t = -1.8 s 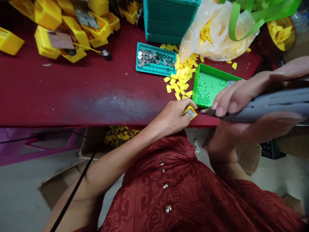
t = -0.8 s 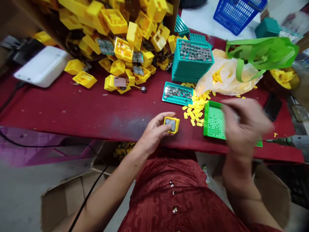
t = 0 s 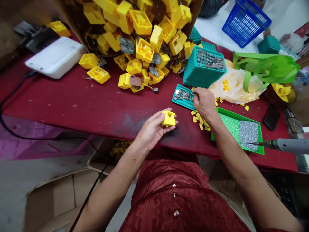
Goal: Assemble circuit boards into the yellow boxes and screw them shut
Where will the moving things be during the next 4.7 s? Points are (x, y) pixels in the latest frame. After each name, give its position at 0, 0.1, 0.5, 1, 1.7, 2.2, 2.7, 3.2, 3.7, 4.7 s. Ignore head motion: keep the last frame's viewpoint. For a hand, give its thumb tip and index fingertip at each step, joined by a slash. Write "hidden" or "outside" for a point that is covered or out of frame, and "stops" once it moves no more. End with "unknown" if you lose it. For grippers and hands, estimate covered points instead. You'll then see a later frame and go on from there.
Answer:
yellow box with fitted circuit board: (168, 119) (168, 119) (170, 117) (175, 121) (175, 122) (174, 124) (175, 123) (176, 122) (175, 121) (177, 120)
left hand: (167, 113)/(172, 110) (169, 113)/(172, 110) (173, 111)/(175, 109) (174, 115)/(177, 113) (179, 117)/(177, 114) (177, 119)/(177, 115) (179, 119)/(176, 113) (179, 119)/(176, 112) (172, 112)/(174, 110) (178, 115)/(177, 111)
right hand: (194, 95)/(190, 94) (192, 93)/(187, 94) (191, 95)/(187, 96) (188, 105)/(184, 104) (177, 119)/(174, 119) (185, 115)/(180, 114) (180, 119)/(179, 118) (179, 118)/(179, 117) (183, 117)/(184, 116) (180, 116)/(183, 116)

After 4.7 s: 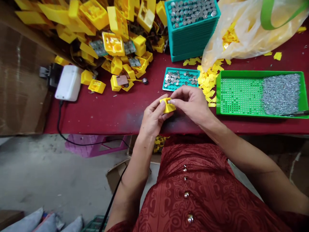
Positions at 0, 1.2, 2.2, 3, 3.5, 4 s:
yellow box with fitted circuit board: (168, 105) (155, 109) (169, 112) (166, 109) (170, 109) (170, 110)
left hand: (167, 100)/(168, 96) (151, 105)/(154, 100) (169, 106)/(170, 101) (168, 104)/(167, 99) (173, 111)/(169, 100) (178, 111)/(173, 99)
right hand: (169, 101)/(172, 99) (172, 104)/(172, 107) (189, 82)/(186, 84) (178, 86)/(177, 89) (174, 103)/(176, 99) (175, 108)/(174, 103)

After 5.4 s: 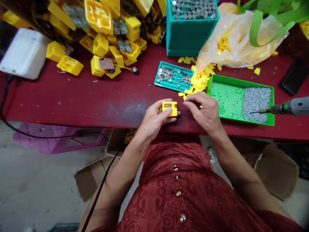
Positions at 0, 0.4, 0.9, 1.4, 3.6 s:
grey electric screwdriver: (295, 106) (295, 106) (295, 106) (295, 106) outside
yellow box with fitted circuit board: (169, 109) (161, 107) (164, 107) (168, 107) (186, 111)
small yellow battery cover: hidden hidden hidden (177, 103) (186, 109)
left hand: (175, 108)/(173, 102) (166, 106)/(164, 99) (169, 106)/(168, 99) (173, 108)/(167, 96) (197, 116)/(187, 102)
right hand: (185, 101)/(182, 104) (186, 95)/(182, 99) (193, 97)/(190, 101) (180, 102)/(177, 103) outside

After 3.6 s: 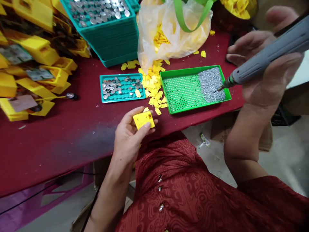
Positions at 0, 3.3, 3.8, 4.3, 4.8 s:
grey electric screwdriver: (271, 55) (206, 107) hidden hidden hidden
yellow box with fitted circuit board: (144, 121) (169, 127) (127, 166) hidden hidden
small yellow battery cover: (143, 119) (169, 125) hidden hidden hidden
open yellow box: (12, 110) (12, 110) (12, 110) (17, 110) (40, 116)
open yellow box: (42, 108) (42, 108) (42, 108) (51, 115) (60, 123)
brown circuit board with wired speaker: (23, 103) (23, 103) (23, 103) (23, 103) (34, 105)
left hand: (155, 122)/(143, 110) (171, 127)/(175, 119) (131, 169)/(138, 161) (37, 119)/(2, 105) (50, 119)/(30, 115)
right hand: (304, 37)/(250, 29) (205, 103)/(180, 100) unknown

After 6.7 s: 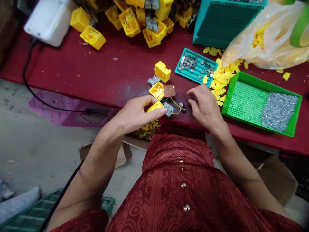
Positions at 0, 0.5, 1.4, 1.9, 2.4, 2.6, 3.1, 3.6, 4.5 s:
open yellow box: (155, 108) (149, 113) (172, 124) (182, 118) (180, 117) (182, 119) (178, 119) (174, 118) (169, 124)
circuit board with wired speaker: (168, 110) (160, 108) (174, 112) (177, 102) (181, 102) (182, 103) (177, 104) (173, 105) (181, 109)
left hand: (170, 109)/(159, 111) (161, 101)/(155, 113) (173, 110)/(184, 119) (188, 116)/(187, 107) (194, 116)/(189, 107) (197, 120)/(190, 109) (187, 116)/(185, 109) (187, 121)/(180, 110) (180, 126)/(176, 114)
right hand: (190, 101)/(185, 98) (189, 88)/(185, 90) (189, 108)/(189, 107) (186, 120)/(184, 121) (195, 117)/(197, 109) (205, 111)/(207, 107) (198, 115)/(195, 113) (197, 112)/(195, 110) (185, 110)/(184, 110)

